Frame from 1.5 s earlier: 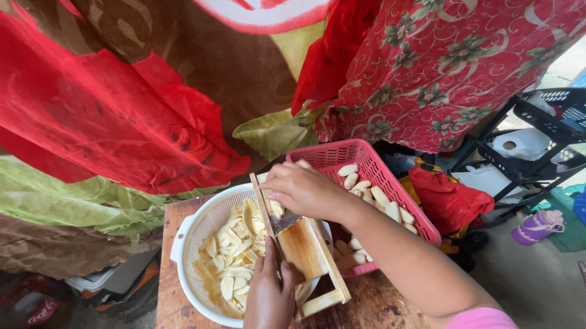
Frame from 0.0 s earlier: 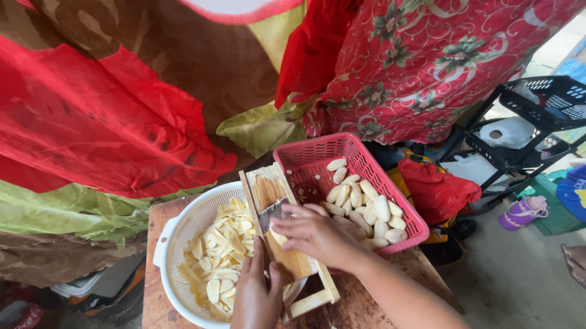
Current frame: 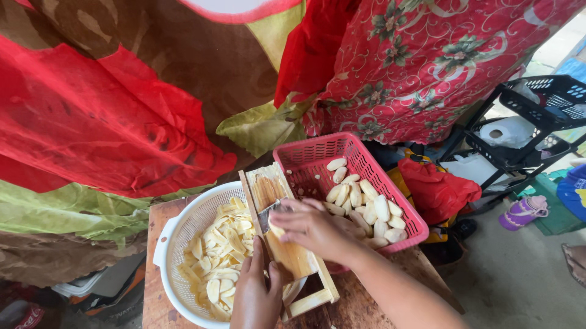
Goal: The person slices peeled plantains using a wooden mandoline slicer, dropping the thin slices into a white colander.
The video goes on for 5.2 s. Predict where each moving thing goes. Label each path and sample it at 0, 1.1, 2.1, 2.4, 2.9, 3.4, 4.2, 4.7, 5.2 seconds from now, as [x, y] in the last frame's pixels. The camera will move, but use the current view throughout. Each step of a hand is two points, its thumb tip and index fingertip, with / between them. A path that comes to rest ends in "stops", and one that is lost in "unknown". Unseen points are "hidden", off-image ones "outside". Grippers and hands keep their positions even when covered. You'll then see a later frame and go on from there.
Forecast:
peeled plantain: [277, 229] [276, 231] [279, 239] [273, 205] [277, 244] [274, 217] [277, 251] [270, 224] [273, 227]
right hand: [283, 243]/[273, 226] [282, 241]/[272, 223] [286, 250]/[275, 233] [278, 216]/[269, 203] [283, 267]/[274, 251] [278, 227]/[269, 215] [281, 260]/[271, 242] [275, 232]/[267, 220] [280, 237]/[270, 224]

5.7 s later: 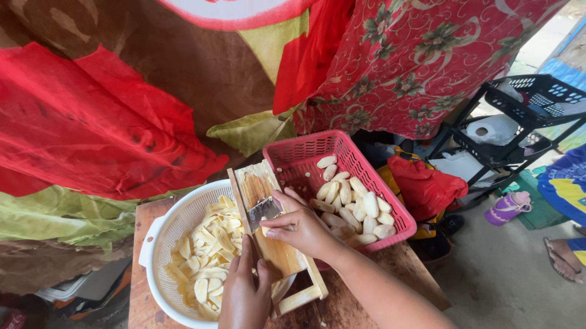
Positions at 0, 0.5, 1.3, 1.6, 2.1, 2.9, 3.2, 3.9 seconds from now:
wooden mandoline slicer: [274, 234] [274, 231] [275, 233] [275, 234] [274, 233] [243, 231] [211, 224] [282, 236]
peeled plantain: [266, 229] [264, 222] [265, 215] [272, 237] [266, 210] hidden hidden hidden
peeled plantain: [321, 206] [321, 206] [321, 206] [321, 206] [321, 206] hidden hidden [290, 227]
left hand: [263, 264]/[243, 234] [261, 260]/[243, 234] [262, 261]/[244, 234] [263, 263]/[243, 236] [261, 263]/[244, 236] [218, 263]/[214, 242] [178, 249]/[190, 228] [271, 261]/[250, 231]
right hand: [270, 237]/[262, 223] [265, 224]/[258, 213] [265, 221]/[262, 213] [272, 241]/[270, 233] [266, 209]/[265, 203] [267, 147]/[264, 148] [316, 199]/[315, 193] [284, 224]/[274, 211]

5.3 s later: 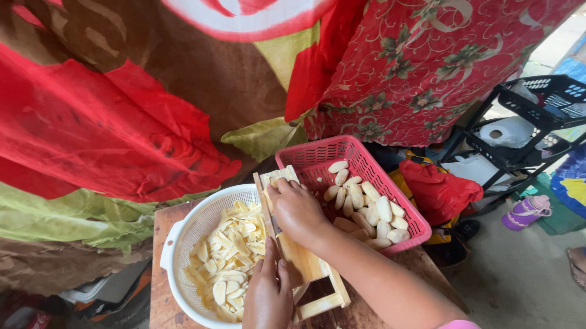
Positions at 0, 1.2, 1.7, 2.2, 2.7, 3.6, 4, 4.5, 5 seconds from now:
wooden mandoline slicer: [296, 240] [296, 237] [293, 236] [295, 235] [296, 235] [288, 232] stops
peeled plantain: [269, 189] [275, 183] [284, 226] [299, 264] [286, 218] [293, 257] [273, 191] [269, 191] [283, 226]
right hand: [276, 204]/[269, 189] [279, 194]/[280, 188] [287, 240]/[286, 224] [306, 281]/[299, 254] [290, 236]/[285, 218] [304, 277]/[293, 250] [279, 212]/[268, 192] [274, 204]/[264, 189] [283, 221]/[271, 210]

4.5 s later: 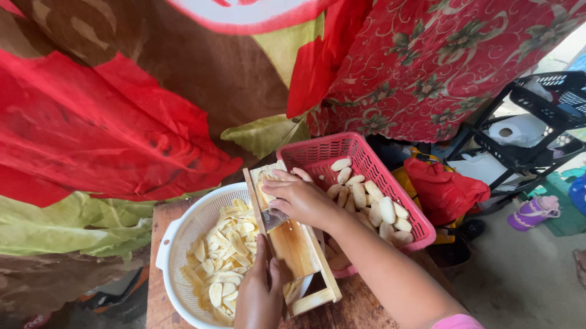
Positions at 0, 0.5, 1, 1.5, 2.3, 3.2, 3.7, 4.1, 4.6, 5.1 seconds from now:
peeled plantain: [268, 192] [281, 227] [296, 268] [289, 256] [287, 251] [284, 239] [273, 213] [279, 232] [275, 218] [279, 226]
right hand: [273, 206]/[264, 189] [282, 223]/[270, 211] [304, 277]/[290, 260] [297, 267]/[284, 246] [293, 263]/[280, 248] [290, 252]/[278, 233] [276, 216]/[268, 201] [285, 239]/[273, 228] [279, 224]/[270, 213] [282, 232]/[271, 224]

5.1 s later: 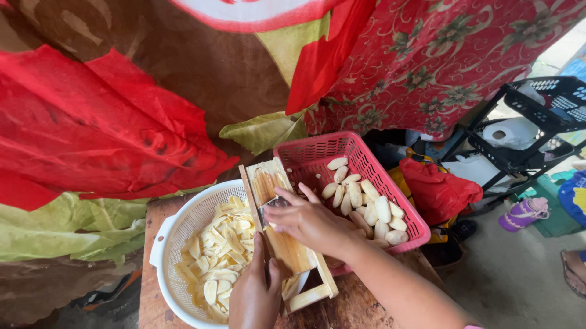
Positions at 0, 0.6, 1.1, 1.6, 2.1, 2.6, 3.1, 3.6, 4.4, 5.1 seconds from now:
peeled plantain: [274, 226] [283, 247] [273, 210] [275, 235] [273, 216] [276, 228] [281, 238] [272, 220] [275, 209] hidden
right hand: [277, 232]/[266, 224] [285, 255]/[276, 242] [274, 212]/[268, 204] [279, 245]/[270, 233] [276, 221]/[270, 215] [279, 231]/[274, 226] [282, 240]/[279, 234] [272, 221]/[268, 212] [271, 209]/[273, 203] [305, 154]/[299, 153]

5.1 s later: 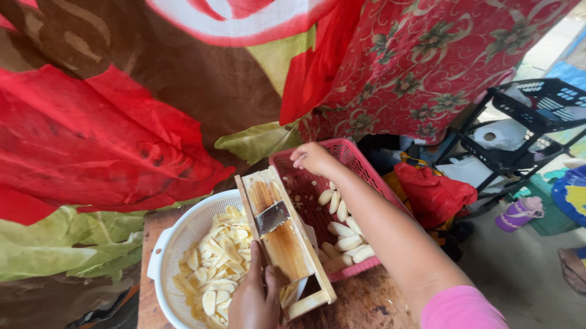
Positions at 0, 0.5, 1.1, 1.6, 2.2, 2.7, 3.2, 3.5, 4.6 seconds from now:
peeled plantain: [325, 196] [317, 191] [268, 257] [252, 200] [252, 196] [258, 213] [277, 229] [285, 267] [266, 223]
left hand: [270, 270]/[251, 239] [270, 268]/[249, 237] [273, 268]/[252, 239] [272, 269]/[253, 242] [273, 267]/[252, 242] [272, 269]/[252, 242] [277, 271]/[265, 237] [276, 264]/[254, 253] [275, 269]/[249, 241]
right hand: [300, 159]/[293, 158] [313, 187]/[315, 181] [281, 258]/[273, 231] [258, 203]/[252, 184] [256, 198]/[250, 183] [269, 216]/[258, 201] [283, 237]/[275, 219] [298, 281]/[284, 257] [273, 224]/[277, 220]

